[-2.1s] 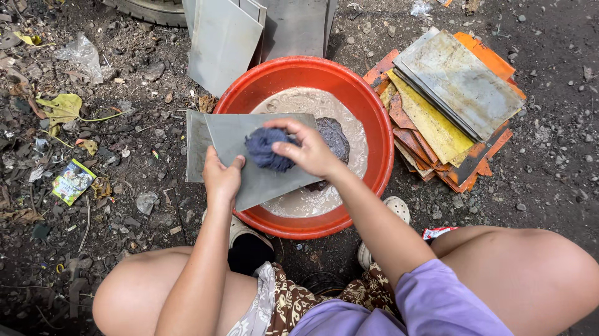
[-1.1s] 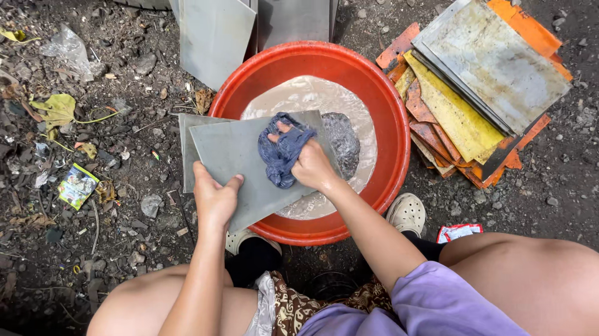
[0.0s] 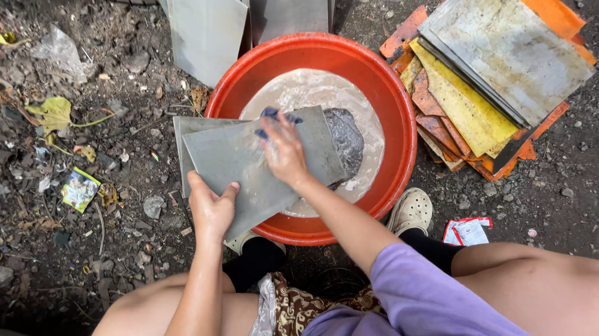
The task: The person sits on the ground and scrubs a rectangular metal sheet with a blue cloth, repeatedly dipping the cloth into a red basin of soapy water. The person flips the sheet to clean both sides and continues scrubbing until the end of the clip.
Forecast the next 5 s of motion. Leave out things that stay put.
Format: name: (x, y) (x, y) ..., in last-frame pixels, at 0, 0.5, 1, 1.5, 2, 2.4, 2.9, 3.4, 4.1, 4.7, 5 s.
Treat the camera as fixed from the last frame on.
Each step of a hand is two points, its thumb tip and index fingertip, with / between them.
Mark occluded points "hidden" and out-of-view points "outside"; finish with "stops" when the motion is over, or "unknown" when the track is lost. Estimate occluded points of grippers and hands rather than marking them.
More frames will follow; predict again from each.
gray rectangular metal sheet: (260, 168) (259, 166) (257, 171) (257, 169) (256, 172) (256, 175) (260, 179) (261, 174) (292, 153) (255, 157) (239, 157)
blue cloth: (274, 121) (302, 153) (311, 160) (307, 122) (304, 112) (274, 170) (317, 158) (338, 181) (333, 196) (345, 197) (356, 182)
left hand: (234, 185)/(208, 179) (231, 183)/(208, 175) (233, 184)/(206, 175) (238, 181)/(212, 174) (233, 183)/(209, 176) (233, 187)/(209, 178) (234, 191)/(209, 184) (216, 169)/(209, 157) (256, 204)/(243, 188) (196, 168)/(190, 155) (188, 167)/(179, 150)
right hand: (264, 144)/(263, 122) (289, 178)/(286, 160) (305, 171)/(308, 151) (305, 128)/(308, 110) (305, 125)/(305, 106) (269, 188)/(269, 166) (311, 163)/(313, 145) (341, 171)/(343, 158) (340, 168)/(326, 163) (351, 178)/(340, 169) (368, 155)/(366, 147)

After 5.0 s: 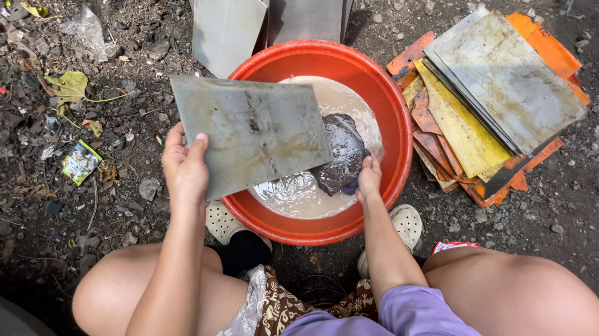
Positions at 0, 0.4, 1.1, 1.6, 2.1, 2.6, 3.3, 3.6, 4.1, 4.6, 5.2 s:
gray rectangular metal sheet: (251, 133) (256, 133) (260, 131) (263, 141) (268, 142) (266, 144) (269, 144) (269, 140) (268, 141) (265, 147) (268, 129)
blue cloth: (357, 179) (362, 138) (360, 148) (261, 124) (263, 132) (298, 144) (273, 139) (308, 101) (272, 145) (347, 133) (355, 139)
left hand: (203, 134)/(195, 118) (210, 132)/(204, 116) (225, 128)/(220, 113) (232, 143)/(219, 122) (240, 144)/(220, 120) (239, 144)/(223, 120) (241, 144)/(223, 123) (244, 143)/(228, 122) (238, 146)/(222, 126) (236, 148)/(220, 124) (240, 135)/(220, 111)
right hand: (371, 154)/(370, 147) (357, 136)/(355, 126) (361, 147)/(354, 134) (261, 147)/(260, 125) (265, 137)/(262, 120) (299, 153)/(299, 141) (276, 154)/(275, 138) (313, 99)/(312, 91) (274, 160)/(270, 148) (364, 136)/(363, 134) (358, 158)/(354, 151)

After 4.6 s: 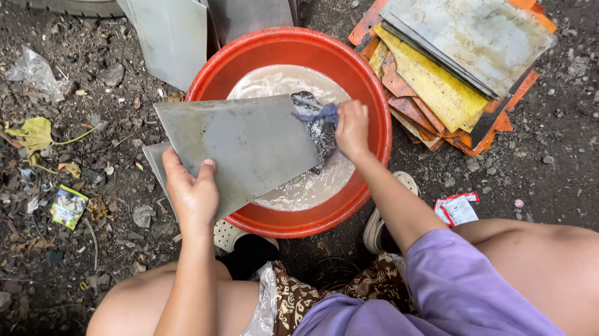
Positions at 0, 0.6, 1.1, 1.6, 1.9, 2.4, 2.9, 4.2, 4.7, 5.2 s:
gray rectangular metal sheet: (239, 152) (235, 133) (235, 149) (242, 144) (240, 142) (242, 140) (246, 149) (247, 140) (247, 137) (243, 144)
blue cloth: (323, 114) (331, 118) (339, 123) (243, 125) (223, 124) (250, 130) (249, 151) (247, 104) (223, 100) (309, 112)
left hand: (209, 160)/(185, 141) (208, 147)/(181, 128) (203, 152)/(174, 132) (212, 155)/(184, 137) (211, 153)/(182, 135) (210, 152)/(186, 134) (211, 158)/(187, 142) (216, 150)/(189, 134) (218, 150)/(191, 130) (216, 154)/(191, 138)
right hand: (340, 113)/(339, 111) (343, 135)/(337, 128) (340, 124)/(334, 103) (250, 109)/(239, 92) (232, 148)/(227, 117) (256, 148)/(254, 127) (256, 164)/(253, 145) (251, 112)/(249, 97) (232, 91)/(228, 85) (308, 124)/(306, 114)

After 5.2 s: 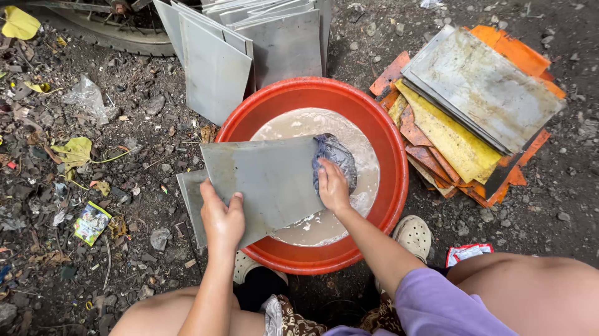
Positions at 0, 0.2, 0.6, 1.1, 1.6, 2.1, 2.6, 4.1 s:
gray rectangular metal sheet: (262, 187) (266, 186) (267, 185) (343, 131) (293, 167) (264, 181) (261, 181) (257, 180)
blue cloth: (324, 159) (306, 181) (276, 199) (370, 160) (358, 137) (380, 186) (338, 209) (316, 175)
left hand: (236, 195)/(215, 178) (235, 192)/(215, 179) (236, 187)/(212, 166) (281, 226)/(282, 183) (268, 194)/(261, 194) (230, 182)/(226, 179) (234, 183)/(218, 169) (233, 190)/(206, 176)
right hand: (322, 169)/(320, 160) (300, 186)/(300, 175) (281, 235)/(277, 201) (365, 131)/(369, 125) (364, 113)/(362, 117) (360, 218)/(357, 195) (337, 204)/(320, 198) (313, 172)/(312, 162)

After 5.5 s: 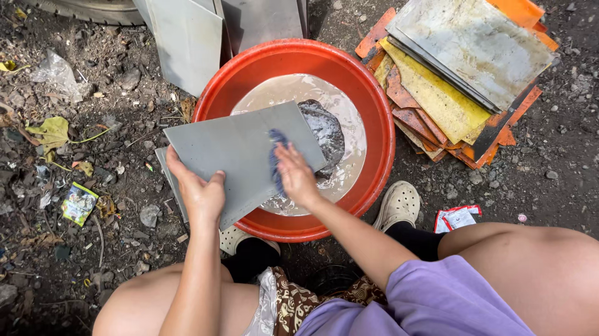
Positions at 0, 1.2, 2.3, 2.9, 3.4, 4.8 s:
gray rectangular metal sheet: (243, 161) (252, 150) (244, 168) (246, 160) (256, 169) (267, 146)
blue cloth: (277, 161) (292, 112) (298, 151) (305, 133) (324, 157) (339, 103)
left hand: (220, 172)/(168, 146) (227, 167)/(182, 128) (221, 174)/(175, 147) (228, 177)/(179, 154) (230, 179)/(185, 149) (239, 165)/(214, 148)
right hand: (282, 163)/(278, 151) (290, 102)/(287, 94) (295, 154)/(291, 149) (308, 140)/(305, 136) (317, 157)/(312, 149) (336, 91)/(337, 86)

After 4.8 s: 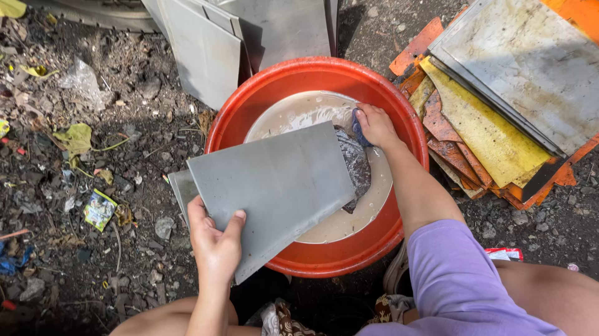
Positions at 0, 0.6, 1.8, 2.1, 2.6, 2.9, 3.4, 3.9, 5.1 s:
gray rectangular metal sheet: (271, 191) (267, 199) (261, 208) (269, 195) (272, 202) (266, 196) (275, 196) (274, 187) (264, 181)
blue cloth: (359, 127) hidden (306, 183) (241, 185) (266, 176) (313, 123) (260, 195) (300, 200) (376, 213)
left hand: (239, 212)/(215, 193) (227, 210)/(209, 188) (209, 197)/(213, 182) (227, 204)/(213, 187) (234, 200)/(213, 183) (235, 203)/(217, 191) (239, 204)/(215, 187) (239, 199)/(213, 182) (133, 220)/(166, 199)
right hand: (357, 115)/(358, 109) (369, 192)/(373, 172) (301, 182)/(303, 165) (248, 208)/(244, 189) (270, 174)/(276, 167) (317, 122)/(317, 116) (269, 213)/(268, 201) (303, 212)/(304, 202) (374, 192)/(378, 175)

